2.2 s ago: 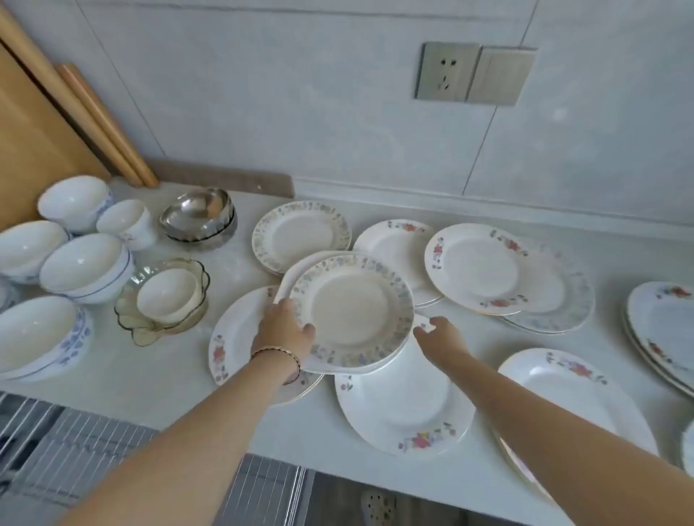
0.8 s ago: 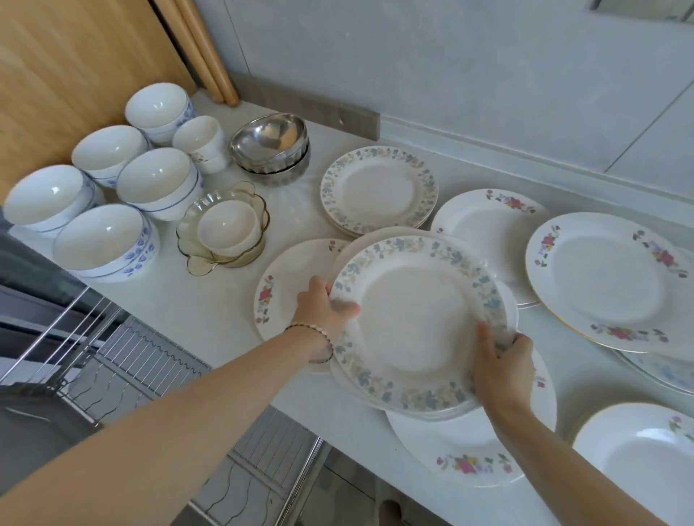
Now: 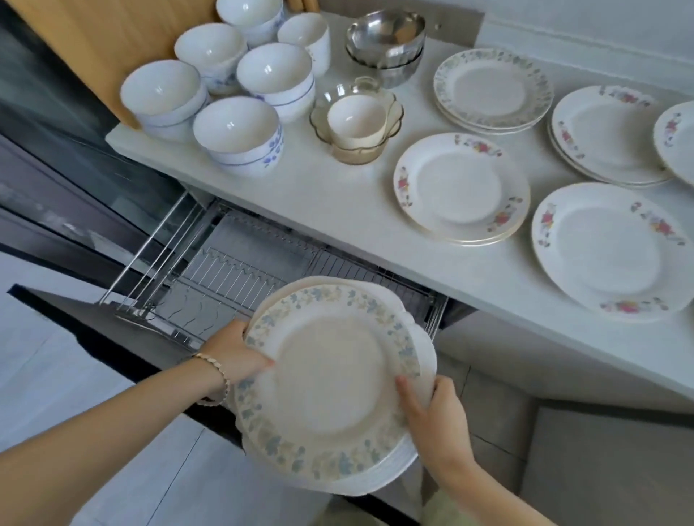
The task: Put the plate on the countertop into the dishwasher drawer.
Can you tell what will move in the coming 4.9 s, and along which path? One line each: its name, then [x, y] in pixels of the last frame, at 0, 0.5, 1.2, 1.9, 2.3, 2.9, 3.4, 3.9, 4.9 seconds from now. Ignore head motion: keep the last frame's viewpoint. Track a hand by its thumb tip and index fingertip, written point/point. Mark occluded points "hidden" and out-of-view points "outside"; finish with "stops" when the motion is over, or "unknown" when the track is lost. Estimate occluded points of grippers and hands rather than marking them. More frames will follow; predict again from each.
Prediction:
plate stack with leafy-rimmed top and scalloped base: [331, 382] [337, 340] [372, 320] [374, 319] [374, 319] [374, 319] [374, 319] [374, 319] hidden
stack of pink-flowered gold-rimmed plates: [461, 188] [461, 188] [461, 188] [461, 188] [461, 188] [448, 196] [334, 343] [361, 335] [372, 320]
left hand: [276, 366]/[265, 342] [305, 317]/[294, 307] [342, 296]/[328, 287] [340, 297]/[345, 292] [384, 204]/[374, 188] [393, 208]/[385, 198] [279, 320]/[279, 309] [320, 314]/[319, 304] [335, 320]/[331, 296]
right hand: [397, 370]/[417, 383] [379, 351]/[386, 363] [402, 341]/[420, 339] [390, 346]/[383, 334] [490, 208]/[490, 194] [503, 183]/[509, 187] [384, 343]/[391, 330] [395, 343]/[402, 344] [397, 343]/[421, 325]

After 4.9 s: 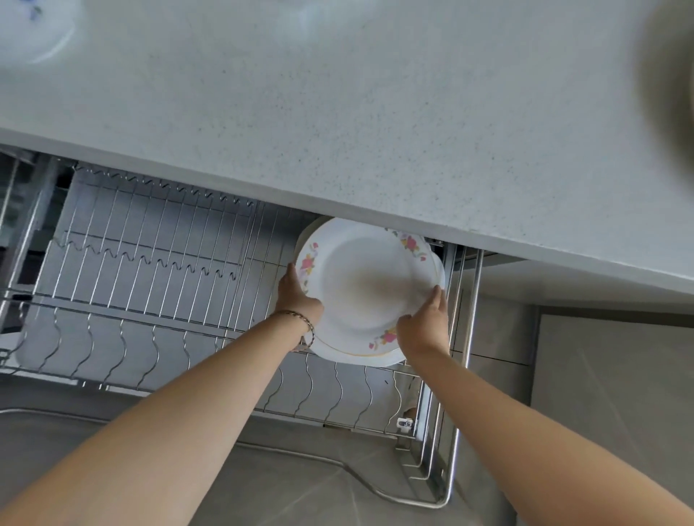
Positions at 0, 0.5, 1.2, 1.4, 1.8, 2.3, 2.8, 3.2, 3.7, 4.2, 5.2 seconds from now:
stack of pink-flowered gold-rimmed plates: [367, 287] [355, 306] [355, 306] [355, 306] [355, 306] [355, 306] hidden hidden hidden hidden hidden
large pink-flowered white plate: outside outside outside outside [543, 372] [337, 372] [368, 302] [368, 292] [405, 270] stops
left hand: [316, 308]/[298, 268] [488, 272]/[505, 275] [693, 156]/[670, 144] [665, 159]/[634, 146] [371, 356]/[385, 345] [244, 351]/[253, 342] [301, 288]/[292, 276] [307, 299]/[300, 264] [339, 305]/[346, 295] outside outside
right hand: [416, 321]/[441, 283] [591, 303]/[550, 285] outside outside outside/[688, 323] [404, 371]/[415, 367] [416, 317]/[442, 309] [412, 316]/[433, 296] [426, 339]/[425, 315] outside outside

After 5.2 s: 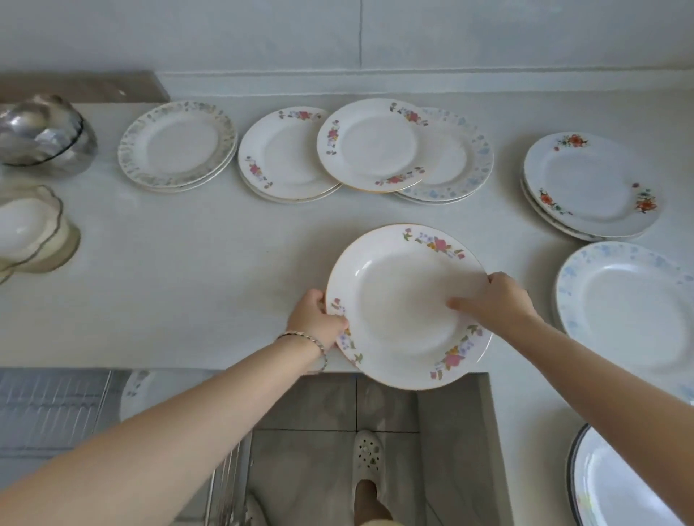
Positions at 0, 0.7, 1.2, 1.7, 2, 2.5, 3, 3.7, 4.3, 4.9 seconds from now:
large pink-flowered gold-rimmed plates: [409, 306] [63, 493] [157, 417] [174, 403] [173, 403] stops
white plates with pale blue patterned rim: [634, 320] [634, 320] [634, 320] [634, 320] [634, 320] [634, 320] [634, 320] [623, 322] [379, 315] [37, 486]
left hand: [344, 323]/[334, 305] outside [94, 425]/[98, 415] [118, 414]/[127, 398] [125, 425]/[133, 398] [148, 422]/[147, 425] [441, 352]/[459, 361] [576, 338]/[547, 310] [320, 371]/[299, 336] outside
right hand: [448, 299]/[473, 292] [117, 467]/[155, 451] [194, 421]/[212, 401] [202, 420]/[227, 390] [198, 419]/[230, 389] [214, 441]/[220, 429] [544, 345]/[534, 329] [676, 352]/[688, 371] [442, 334]/[468, 319] [93, 491]/[137, 457]

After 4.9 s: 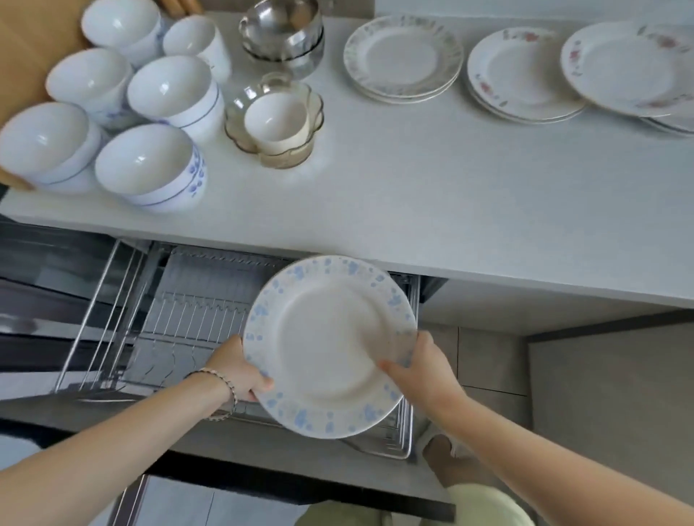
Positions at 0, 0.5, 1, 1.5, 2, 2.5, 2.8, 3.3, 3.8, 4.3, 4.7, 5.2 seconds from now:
white plates with pale blue patterned rim: [330, 346] [340, 335] [349, 316] [350, 315] [353, 301] stops
dark-rimmed plate with orange tulips: outside outside outside outside outside outside outside outside outside [528, 308] [341, 346] [342, 316]
left hand: [268, 387]/[270, 360] [296, 358]/[286, 342] [304, 326]/[296, 318] [319, 329]/[306, 310] [367, 321]/[371, 325] outside outside outside outside [454, 291]/[437, 280] [293, 335]/[284, 337] [318, 307]/[310, 305]
right hand: [383, 357]/[402, 339] [375, 352]/[392, 347] [386, 340]/[406, 324] [388, 339]/[407, 325] [439, 355]/[433, 367] outside outside outside outside [582, 275]/[587, 282] [380, 325]/[386, 328] [385, 323]/[388, 316]

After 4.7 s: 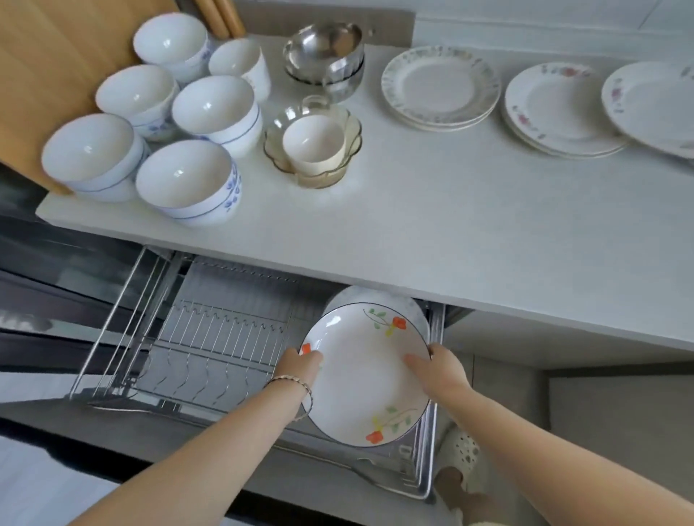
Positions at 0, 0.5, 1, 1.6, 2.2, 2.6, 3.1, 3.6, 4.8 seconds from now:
dark-rimmed plate with orange tulips: [365, 374] [366, 342] stops
small pink-flowered gold-rimmed plate: [656, 108] [656, 108] [656, 108] [656, 108] [656, 108] [656, 108] [677, 114] [677, 125] [252, 362]
left hand: [317, 359]/[306, 359] [340, 329]/[330, 325] [343, 345]/[327, 319] [482, 300]/[487, 311] outside [637, 142]/[628, 146] [625, 130]/[613, 122] [619, 151]/[599, 129] [195, 375]/[205, 379]
right hand: [407, 354]/[412, 358] [407, 350]/[409, 342] [412, 355]/[422, 334] [521, 331]/[515, 339] outside outside outside outside [293, 380]/[303, 372]

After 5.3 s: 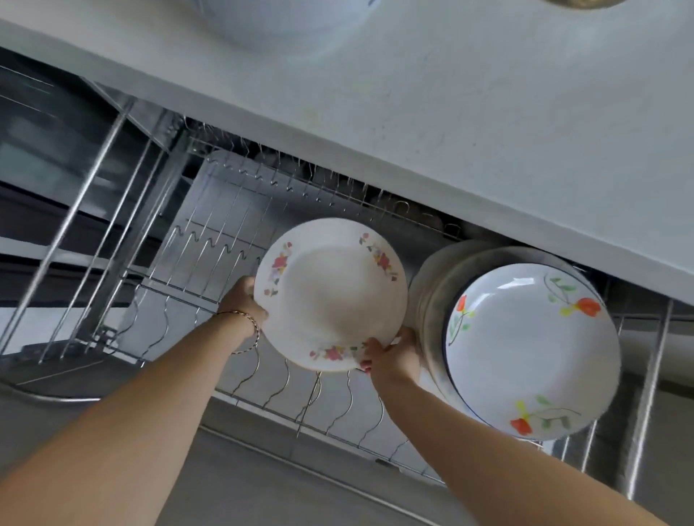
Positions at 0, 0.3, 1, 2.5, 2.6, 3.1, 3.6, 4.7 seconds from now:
small pink-flowered gold-rimmed plate: [331, 294] [336, 265] [378, 258] [378, 258] [378, 258] [378, 258] [378, 258] hidden
small stack of leafy-rimmed plates: outside outside outside outside outside outside [311, 367] [338, 273]
left hand: [261, 315]/[258, 288] [267, 273]/[266, 252] [372, 292]/[389, 289] outside outside [577, 475]/[498, 354] [212, 433]/[216, 382] [279, 305]/[262, 282]
right hand: [369, 340]/[383, 334] [365, 326]/[378, 317] [470, 360]/[446, 349] outside outside outside [391, 414]/[404, 367] [373, 320]/[412, 298]

